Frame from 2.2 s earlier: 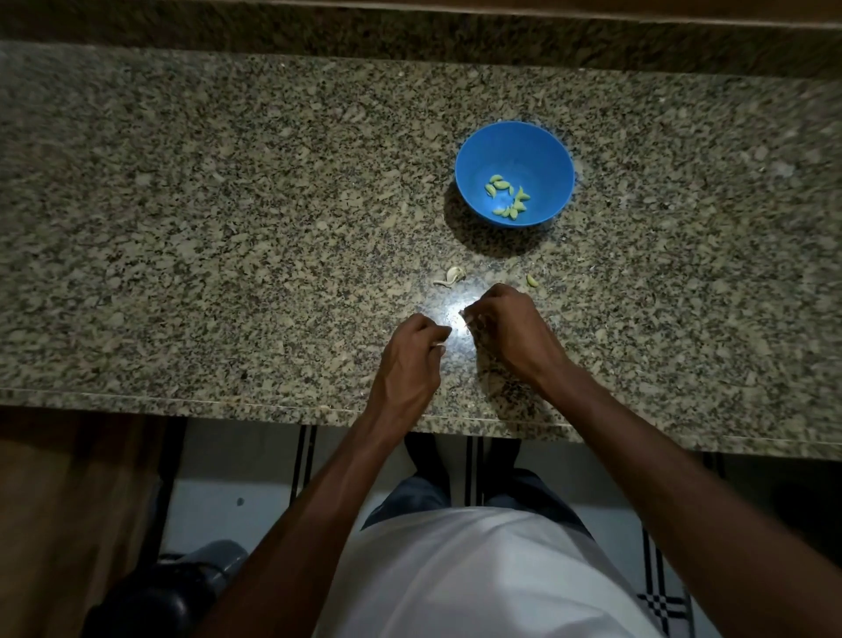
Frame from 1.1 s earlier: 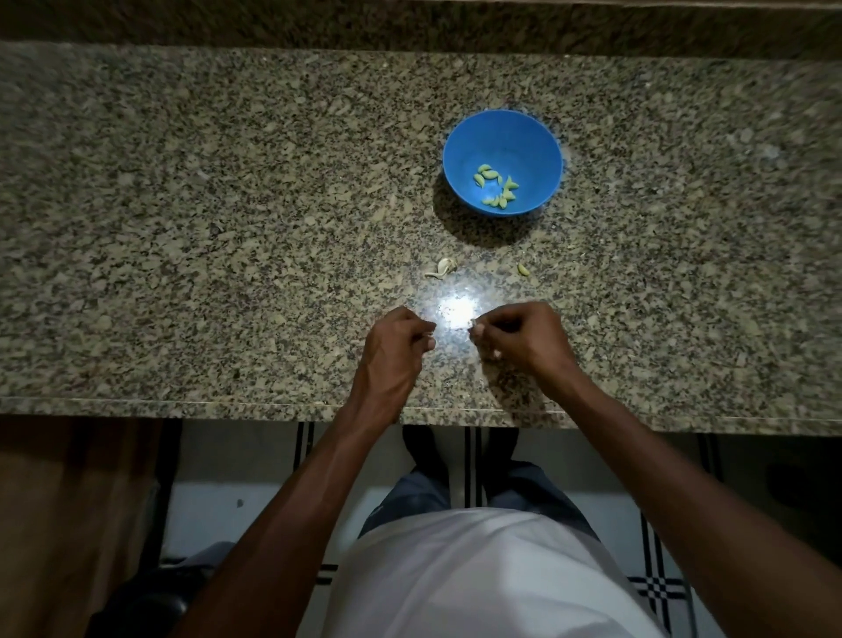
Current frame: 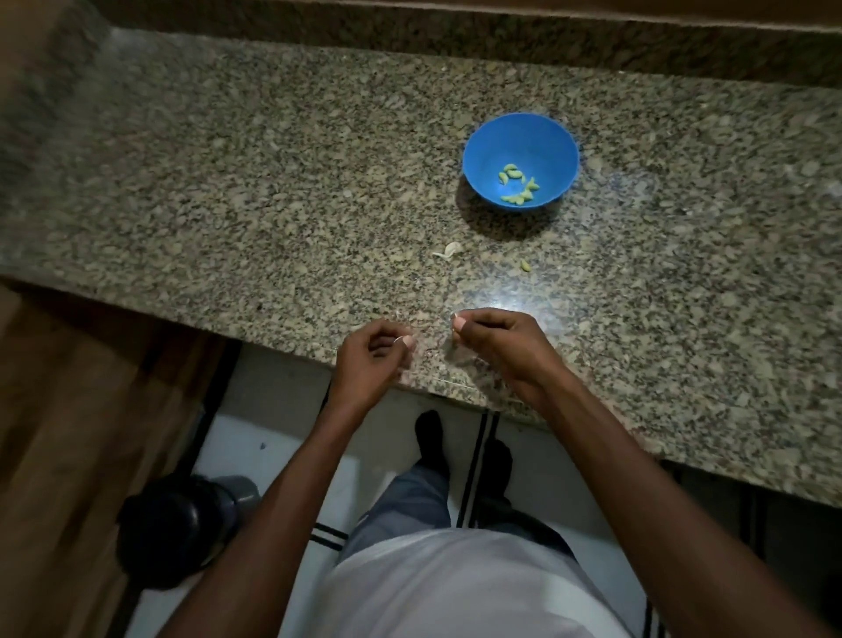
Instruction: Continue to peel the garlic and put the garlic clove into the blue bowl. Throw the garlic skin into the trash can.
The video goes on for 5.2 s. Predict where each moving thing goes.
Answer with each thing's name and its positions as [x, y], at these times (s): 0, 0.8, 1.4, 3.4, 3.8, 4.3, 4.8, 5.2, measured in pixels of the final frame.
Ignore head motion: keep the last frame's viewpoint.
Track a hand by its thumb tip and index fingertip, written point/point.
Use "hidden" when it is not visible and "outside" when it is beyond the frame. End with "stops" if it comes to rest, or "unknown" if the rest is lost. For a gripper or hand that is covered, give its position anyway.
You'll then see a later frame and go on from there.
garlic skin scraps: [457, 320] [41, 549] outside hidden hidden hidden hidden hidden
left hand: [406, 342]/[408, 339] [40, 594]/[42, 586] outside [128, 556]/[142, 542] [111, 562]/[123, 549] [89, 508]/[88, 507] [362, 367]/[365, 369] [452, 297]/[450, 295]
right hand: [458, 324]/[457, 323] [54, 559]/[57, 551] outside [136, 549]/[138, 532] [126, 524]/[143, 519] [127, 491]/[137, 477] [449, 397]/[454, 384] [543, 323]/[547, 311]

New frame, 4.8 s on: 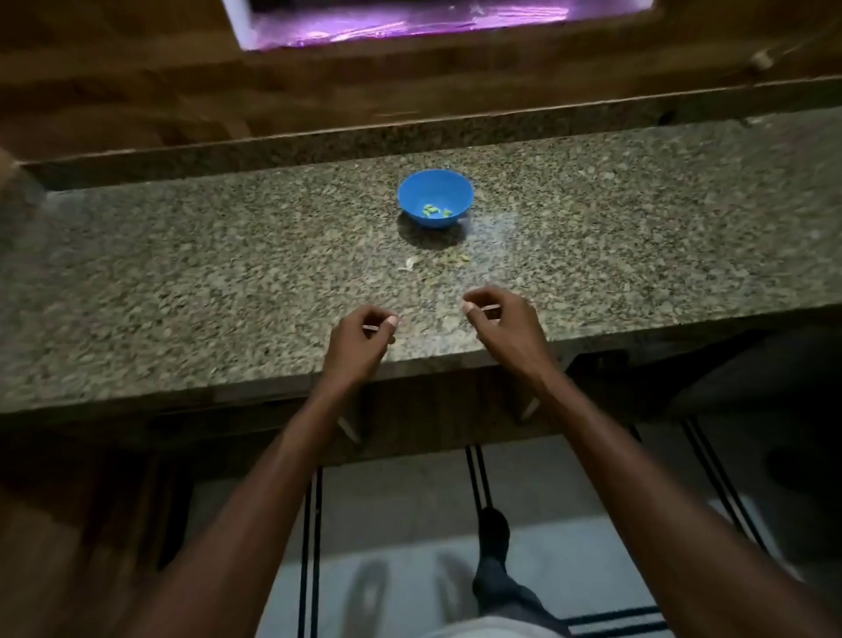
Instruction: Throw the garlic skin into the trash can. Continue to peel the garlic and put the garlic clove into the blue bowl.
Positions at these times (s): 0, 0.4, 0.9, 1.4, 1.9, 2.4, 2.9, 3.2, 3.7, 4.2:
peeled garlic clove: [464, 259] [464, 259] [451, 228] [439, 197] hidden hidden hidden hidden hidden hidden
garlic clove: [410, 263] [410, 263] [410, 263] [412, 257] [426, 255] [426, 269] [423, 271] [422, 271] [435, 275] [433, 273]
garlic stem and skin: hidden hidden hidden hidden [427, 268] [425, 283] [424, 286] [423, 283] [433, 290] [431, 282]
left hand: [396, 318]/[396, 322] [430, 276]/[427, 278] [415, 261]/[404, 251] [415, 258]/[410, 253] [426, 257]/[419, 251] [420, 272]/[420, 266] [423, 264]/[411, 260] [424, 261]/[408, 257] [404, 272]/[405, 261] [408, 264]/[405, 265]
right hand: [467, 302]/[465, 301] [496, 270]/[495, 266] [466, 251]/[461, 255] [441, 195]/[438, 194] [431, 250]/[428, 246] [427, 265]/[427, 265] [425, 266]/[426, 266] [422, 266]/[420, 266] [432, 268]/[430, 271] [435, 264]/[432, 262]

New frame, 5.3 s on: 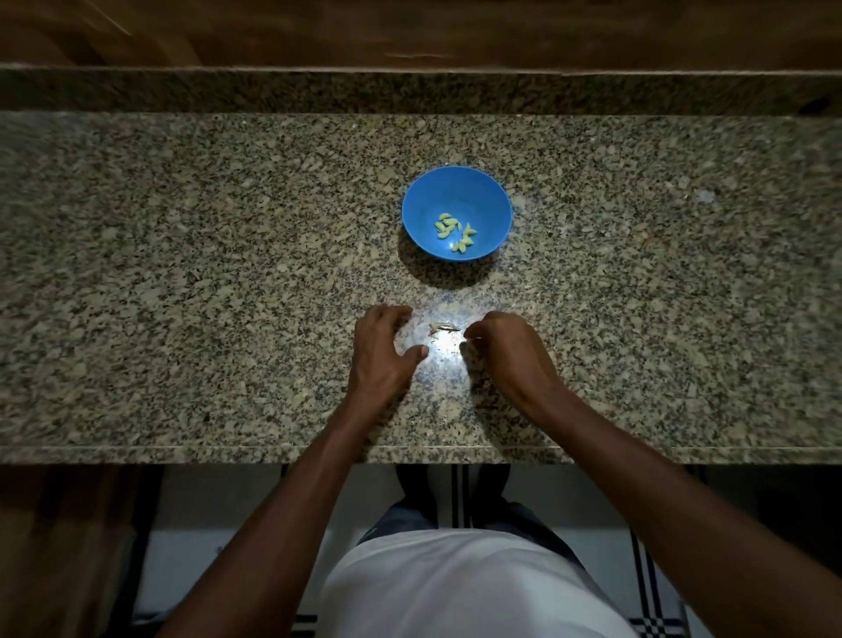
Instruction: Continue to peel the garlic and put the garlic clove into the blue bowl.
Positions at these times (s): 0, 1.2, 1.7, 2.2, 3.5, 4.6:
garlic clove: hidden hidden [447, 332] [439, 335] [432, 342] [428, 349]
left hand: [427, 346]/[410, 313] [431, 357]/[413, 320] [441, 341]/[443, 327] [431, 340]/[429, 331] [422, 339]/[422, 345] [420, 345]/[431, 357]
right hand: [476, 344]/[475, 349] [476, 345]/[482, 355] [452, 341]/[450, 328] [443, 342]/[444, 336] [437, 341]/[436, 343] [438, 346]/[431, 348]

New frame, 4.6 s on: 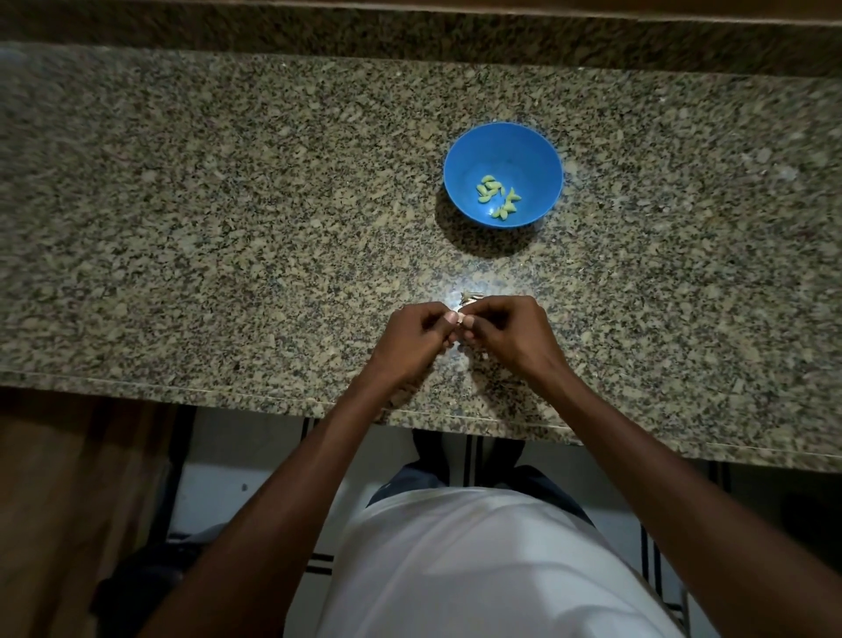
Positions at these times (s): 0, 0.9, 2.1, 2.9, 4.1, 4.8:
garlic clove: [459, 318] [464, 320] [481, 318] [494, 323] [478, 325] [473, 330]
left hand: [451, 314]/[461, 327] [460, 324]/[456, 321] [475, 316]/[469, 315] [459, 337]/[456, 318] [458, 336]/[460, 312] [434, 345]/[457, 329]
right hand: [470, 316]/[462, 318] [471, 320]/[472, 307] [474, 325]/[480, 308] [499, 327]/[495, 325] [484, 333]/[477, 327] [477, 334]/[477, 337]

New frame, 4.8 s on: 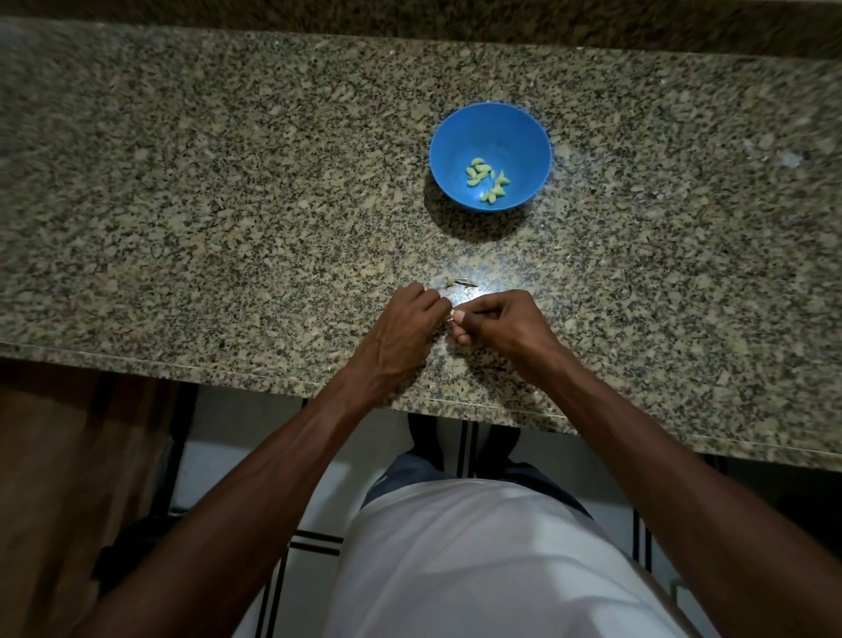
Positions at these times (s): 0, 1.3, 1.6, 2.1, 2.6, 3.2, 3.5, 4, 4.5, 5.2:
left hand: [415, 328]/[439, 313] [444, 305]/[447, 311] [439, 309]/[443, 316] [440, 311]/[447, 316] [450, 306]/[452, 310] [448, 312]/[451, 307] [447, 313]/[447, 309] [453, 312]/[449, 313] [443, 309]/[440, 312] [428, 315]/[430, 316]
right hand: [457, 318]/[457, 321] [465, 309]/[460, 296] [459, 309]/[455, 307] [457, 312]/[458, 316] [460, 311]/[458, 311] [466, 309]/[463, 307] [461, 313]/[460, 314] [460, 320]/[460, 318] [452, 309]/[452, 314] [459, 320]/[454, 332]

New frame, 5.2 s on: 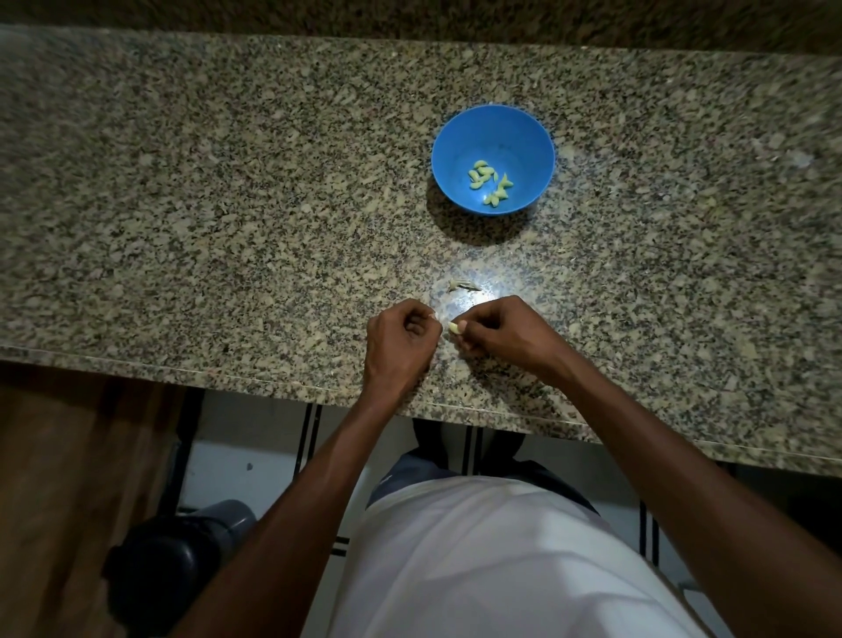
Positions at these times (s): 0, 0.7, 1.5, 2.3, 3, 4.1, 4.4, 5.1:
garlic clove: [454, 328] [517, 289] hidden hidden [520, 284] stops
garlic stem and skin: [464, 285] [464, 285] [472, 289] [490, 297] hidden [500, 340] [522, 352] [512, 366]
left hand: [430, 320]/[432, 320] [426, 315]/[429, 307] [396, 302]/[406, 281] [411, 312]/[423, 287] [444, 326]/[455, 317] [445, 334]/[446, 326] [456, 354]/[457, 362] [376, 333]/[378, 324]
right hand: [462, 325]/[457, 337] [524, 285]/[515, 278] [476, 288]/[473, 281] [509, 309]/[501, 315] [465, 334]/[453, 324] [501, 335]/[501, 335] [523, 350]/[523, 348] [512, 364]/[510, 362]

